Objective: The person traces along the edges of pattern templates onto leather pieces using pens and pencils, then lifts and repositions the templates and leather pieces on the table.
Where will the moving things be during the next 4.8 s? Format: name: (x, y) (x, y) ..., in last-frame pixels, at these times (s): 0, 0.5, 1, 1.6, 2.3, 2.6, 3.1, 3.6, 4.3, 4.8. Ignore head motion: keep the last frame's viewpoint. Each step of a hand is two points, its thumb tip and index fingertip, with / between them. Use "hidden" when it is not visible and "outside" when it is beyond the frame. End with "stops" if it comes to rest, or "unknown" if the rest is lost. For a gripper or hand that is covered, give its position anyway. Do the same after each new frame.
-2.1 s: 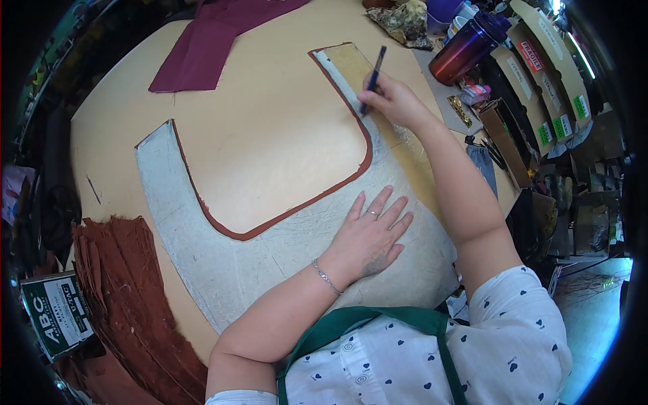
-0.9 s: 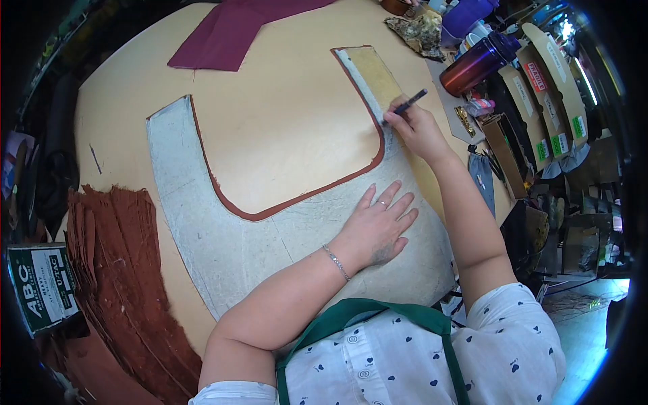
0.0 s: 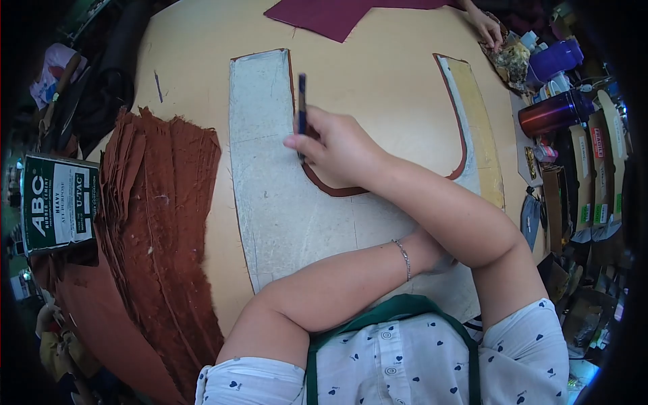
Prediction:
dark blue pen: (302, 113) hidden hidden hidden (604, 258) (514, 80) (468, 46) (475, 48) (493, 66) (497, 80)
left hand: (471, 249)/(482, 225) (458, 257)/(473, 231) (463, 257)/(479, 233) (465, 260)/(480, 234) (483, 118)/(475, 101) (471, 99)/(461, 75) (472, 98)/(462, 73) (473, 101)/(461, 74) (481, 114)/(464, 74) (480, 114)/(464, 75)

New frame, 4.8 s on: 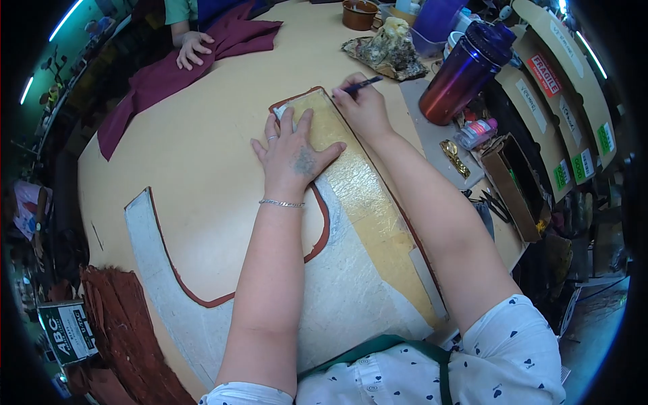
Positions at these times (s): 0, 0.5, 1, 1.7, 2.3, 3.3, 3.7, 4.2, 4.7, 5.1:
dark blue pen: (358, 86) (411, 180) (427, 212) (398, 153) (452, 251) (477, 321) (483, 330) (442, 195) (357, 87) (425, 204)
left hand: (341, 150)/(306, 113) (338, 148)/(313, 116) (402, 253)/(371, 199) (401, 253)/(369, 195) (436, 319)/(428, 281) (435, 319)/(425, 282) (419, 323)/(413, 304) (376, 218)/(359, 188) (357, 169)/(342, 139) (363, 171)/(343, 139)
right hand: (334, 92)/(342, 91) (388, 175)/(392, 173) (408, 210)/(414, 205) (381, 156)/(385, 153) (432, 255)/(436, 249) (459, 321)/(462, 315) (463, 337)/(464, 332) (427, 194)/(425, 189) (339, 88)/(344, 86) (406, 201)/(409, 196)

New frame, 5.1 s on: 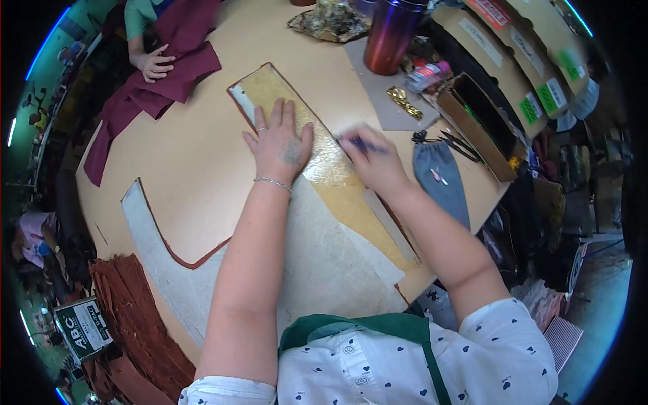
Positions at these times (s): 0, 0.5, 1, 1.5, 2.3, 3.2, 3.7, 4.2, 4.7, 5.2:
dark blue pen: (364, 145) (486, 296) (389, 208) (361, 251) (374, 239) (387, 190) (393, 177) (395, 176) (396, 176) (396, 186)
grey U-shaped pattern template with yellow strip: (286, 258) (286, 258) (274, 268) (254, 293) (263, 300) (309, 260) (314, 250) (311, 258) (303, 266) (302, 279)
rust-brown U-shaped leather piece: (217, 249) (217, 249) (217, 249) (217, 249) (217, 249) (203, 343) outside outside outside outside
left hand: (308, 126)/(286, 102) (219, 184)/(213, 169) (187, 333)/(187, 331) (176, 359)/(174, 348) (189, 368)/(177, 356) (199, 341)/(189, 335) outside outside outside outside
right hand: (345, 145)/(347, 140) (475, 292)/(473, 291) (386, 229)/(398, 218) (368, 279)/(371, 243) (368, 265)/(377, 238) (394, 197)/(401, 185) (395, 189)/(404, 177) (395, 187)/(405, 173) (396, 188)/(405, 173) (396, 196)/(404, 186)

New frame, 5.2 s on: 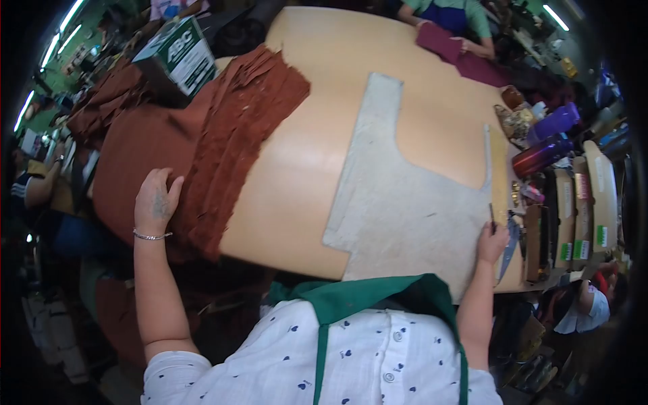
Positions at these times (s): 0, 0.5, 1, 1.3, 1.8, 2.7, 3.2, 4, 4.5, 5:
rust-brown U-shaped leather piece: (147, 162) (161, 144) (155, 139) (151, 137) (143, 145) (153, 139) (152, 144) (121, 122) (121, 127) (384, 211)
left hand: (175, 178)/(168, 174) (179, 175)/(173, 174) (165, 170)/(151, 179) (169, 165)/(153, 173) (165, 163)/(152, 173) (157, 160)/(148, 169) (149, 153)/(144, 165) (87, 104)/(85, 104) (102, 86)/(101, 83) (478, 159)/(480, 149)

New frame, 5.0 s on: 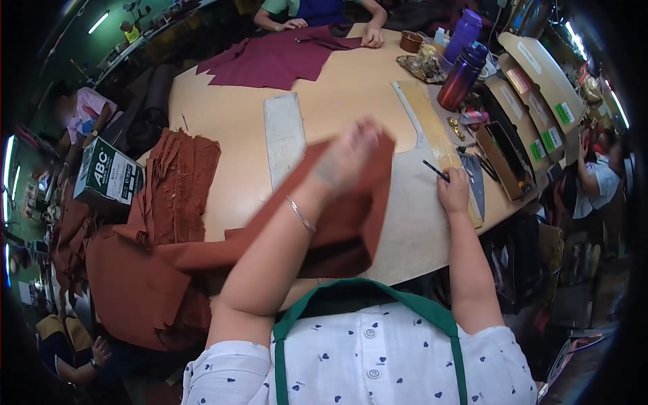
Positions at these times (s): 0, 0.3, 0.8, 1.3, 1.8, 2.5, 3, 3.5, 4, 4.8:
dark blue pen: (436, 171) (434, 206) (507, 161) (531, 171) (544, 59) (493, 170) (515, 161) (531, 154) (555, 157) (509, 155)
rust-brown U-shaped leather piece: (324, 223) (337, 214) (382, 202) (395, 228) (317, 41) (366, 201) (377, 185) stops
black smartphone: (508, 152) (508, 152) (508, 152) (508, 152) (508, 152) (508, 152) (505, 148) (505, 146) (521, 141) (462, 162)
left hand: (364, 135)/(368, 121) (306, 273)/(303, 248) (326, 275)/(324, 250) (297, 230)/(275, 205) (109, 49)/(114, 36) (270, 280)/(270, 252) (273, 279)/(270, 249) unknown
right hand: (442, 178)/(446, 173) (429, 209)/(437, 200) (478, 162)/(483, 149) (519, 170)/(522, 155) (501, 52)/(504, 44) (487, 178)/(492, 180) (512, 156)/(522, 166) (521, 165)/(526, 166) (539, 156)/(542, 152) (504, 163)/(506, 160)

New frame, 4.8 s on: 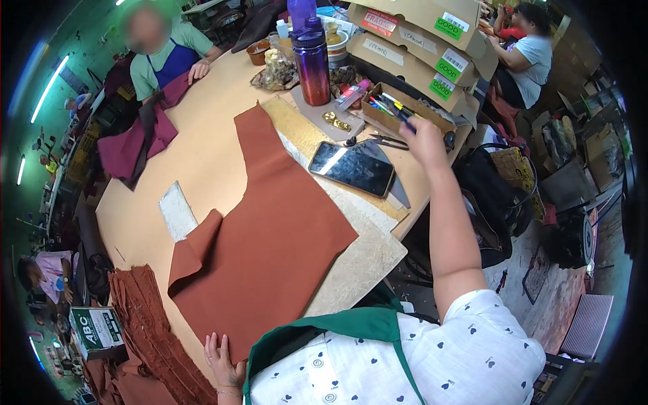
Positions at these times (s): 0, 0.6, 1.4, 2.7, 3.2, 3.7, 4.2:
dark blue pen: (403, 119) (401, 114) (408, 111) (413, 108) hidden hidden hidden
right hand: (401, 133)/(403, 127) (405, 129)/(410, 124) (410, 130)/(419, 122) (421, 120)/(421, 114) stops

